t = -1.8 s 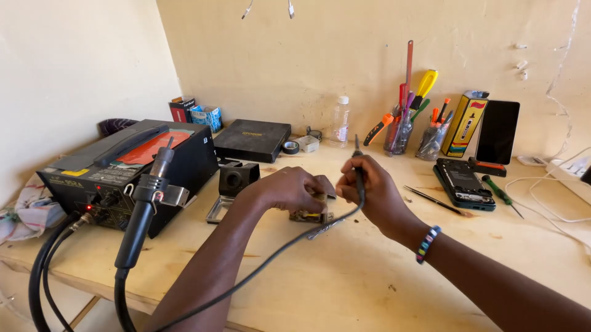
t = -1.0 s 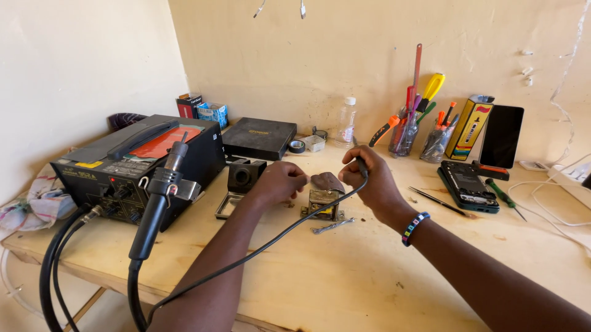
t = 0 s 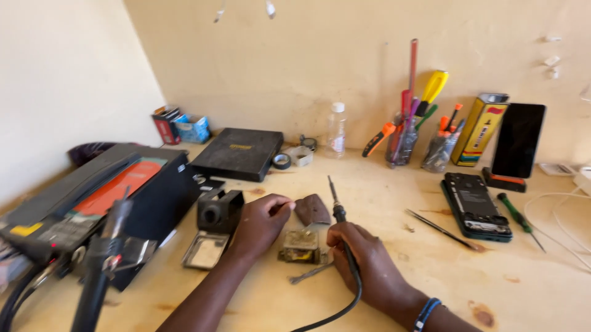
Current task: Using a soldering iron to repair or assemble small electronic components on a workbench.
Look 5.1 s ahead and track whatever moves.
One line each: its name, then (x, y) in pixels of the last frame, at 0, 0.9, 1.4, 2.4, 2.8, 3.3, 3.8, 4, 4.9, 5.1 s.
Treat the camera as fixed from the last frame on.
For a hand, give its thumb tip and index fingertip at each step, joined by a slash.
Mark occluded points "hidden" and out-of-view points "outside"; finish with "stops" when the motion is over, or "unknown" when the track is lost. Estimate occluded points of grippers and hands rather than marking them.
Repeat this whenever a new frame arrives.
black soldering iron: (343, 227) (341, 220) (342, 216) (347, 222) (345, 222) (344, 222) (341, 228) (343, 229) (378, 198) (358, 210)
bundle of silver solder wire: (312, 272) (312, 272) (312, 272) (312, 272) (312, 272) (312, 272) (312, 272) (312, 272) (327, 205) (320, 201)
left hand: (292, 205)/(294, 204) (290, 201)/(293, 205) (299, 199)/(304, 199) (292, 198)/(295, 201) (279, 199)/(281, 203) (285, 207)/(288, 211) (288, 202)/(286, 207) (283, 204)/(285, 206) (316, 200)/(323, 190) (319, 189)/(324, 188)
right hand: (333, 246)/(331, 245) (327, 236)/(327, 235) (329, 232)/(325, 225) (331, 239)/(331, 236) (329, 237)/(328, 234) (328, 233)/(328, 230) (325, 241)/(322, 236) (336, 249)/(325, 240) (352, 218)/(358, 205) (333, 226)/(335, 213)

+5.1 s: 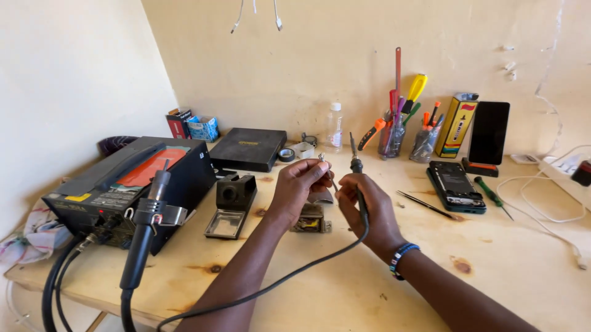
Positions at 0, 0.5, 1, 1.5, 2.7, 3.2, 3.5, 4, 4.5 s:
black soldering iron: (358, 180) (360, 170) (365, 172) (361, 172) (383, 203) (359, 177) (355, 177) (360, 181) (370, 199)
bundle of silver solder wire: (328, 172) (334, 190) (340, 183) (335, 180) (306, 184) (306, 188) (304, 188) (306, 189) (292, 178)
left hand: (326, 165)/(330, 165) (336, 184)/(340, 181) (339, 186)/(341, 185) (337, 188)/(334, 184) (313, 193)/(316, 194) (312, 195)/(316, 192) (312, 196)/(316, 194) (312, 197)/(315, 195) (298, 186)/(303, 182)
right hand: (338, 194)/(340, 183) (343, 189)/(343, 173) (348, 198)/(350, 180) (346, 192)/(348, 176) (372, 204)/(374, 198) (349, 172)/(349, 178) (343, 172)/(347, 181) (351, 176)/(353, 183) (356, 199)/(357, 193)

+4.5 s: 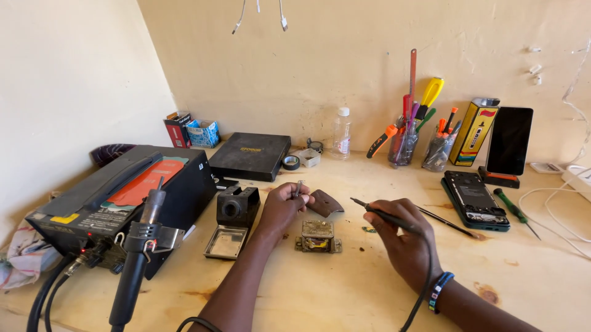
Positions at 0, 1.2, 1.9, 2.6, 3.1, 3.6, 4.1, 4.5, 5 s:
black soldering iron: (384, 215) (383, 207) (221, 209) (228, 216) stops
small clear plastic container: (308, 158) (297, 166) (301, 193) (303, 184) (304, 174) (321, 186) (330, 189) (331, 191) (333, 194)
metal tweezers: (446, 222) (446, 222) (446, 222) (446, 222) (394, 186) (363, 207) stops
left hand: (305, 198)/(309, 193) (307, 173)/(287, 160) (308, 190)/(286, 177) (321, 191)/(299, 175) (317, 191)/(301, 157) (323, 200)/(326, 162) (328, 204)/(338, 167) (330, 206)/(340, 169) (331, 207)/(343, 171)
right hand: (369, 216)/(370, 208) (370, 206)/(370, 197) (215, 218)/(219, 209) (424, 185)/(419, 187) (397, 194)/(399, 191) (375, 218)/(358, 200) (371, 216)/(356, 199) stops

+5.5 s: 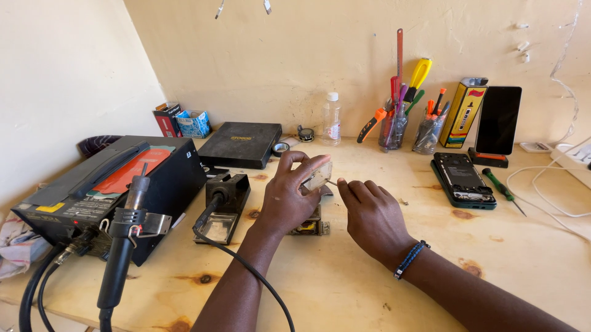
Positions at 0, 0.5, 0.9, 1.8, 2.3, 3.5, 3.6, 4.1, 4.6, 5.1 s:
small clear plastic container: (318, 176) (318, 177) (319, 177) (288, 169) (287, 197) hidden hidden hidden hidden hidden
left hand: (316, 190)/(328, 153) (320, 191)/(328, 154) (317, 191)/(330, 155) (297, 184)/(280, 154) (299, 177)/(298, 172) (313, 188)/(313, 181) (317, 184)/(316, 179) (325, 181)/(325, 176) stops

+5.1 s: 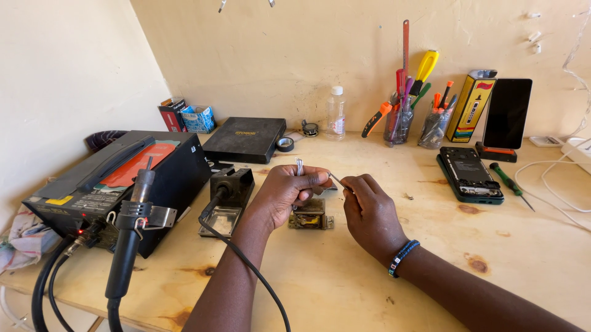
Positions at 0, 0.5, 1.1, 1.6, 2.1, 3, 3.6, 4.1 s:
bundle of silver solder wire: (299, 170) (299, 170) (299, 170) (299, 170) (300, 170) (300, 170) (301, 170) (294, 181)
metal tweezers: (344, 186) (345, 185) (347, 185) (346, 187) (348, 186) (347, 186) (348, 185) (365, 179)
left hand: (329, 176)/(329, 173) (328, 176)/(329, 173) (328, 174)/(329, 172) (328, 175)/(328, 173) (329, 176)/(329, 173) (329, 177)/(330, 174) (329, 178)/(330, 174) (316, 198)/(316, 191)
right hand: (350, 190)/(342, 182) (352, 189)/(342, 180) (354, 188)/(346, 179) (351, 190)/(344, 179) (352, 189)/(345, 178) (351, 189)/(345, 179) (351, 189)/(345, 178) (369, 183)/(364, 173)

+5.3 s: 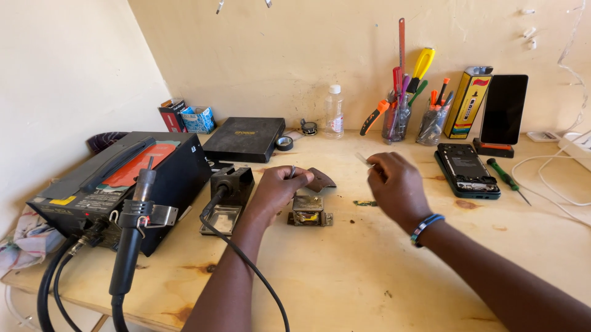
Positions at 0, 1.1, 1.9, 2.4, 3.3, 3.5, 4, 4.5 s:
black soldering iron: (218, 195) (211, 204) (363, 144) (356, 154) (348, 181) (338, 183) (354, 155) (335, 144)
bundle of silver solder wire: (292, 172) (286, 168) hidden hidden (285, 162) (290, 159) (300, 159) (309, 155)
metal tweezers: (370, 165) (417, 179) stops
left hand: (311, 177)/(311, 175) (285, 165)/(286, 165) (317, 178)/(314, 179) (316, 180)/(311, 181) (298, 159)/(294, 145) (297, 159)/(293, 146) (307, 163)/(304, 156) (313, 163)/(311, 155)
right hand: (373, 171)/(370, 161) (219, 213)/(207, 200) (367, 130)/(361, 138) (345, 155)/(347, 154) (334, 190)/(330, 181) (314, 223)/(324, 190) (334, 175)/(341, 155) (314, 154)/(324, 138)

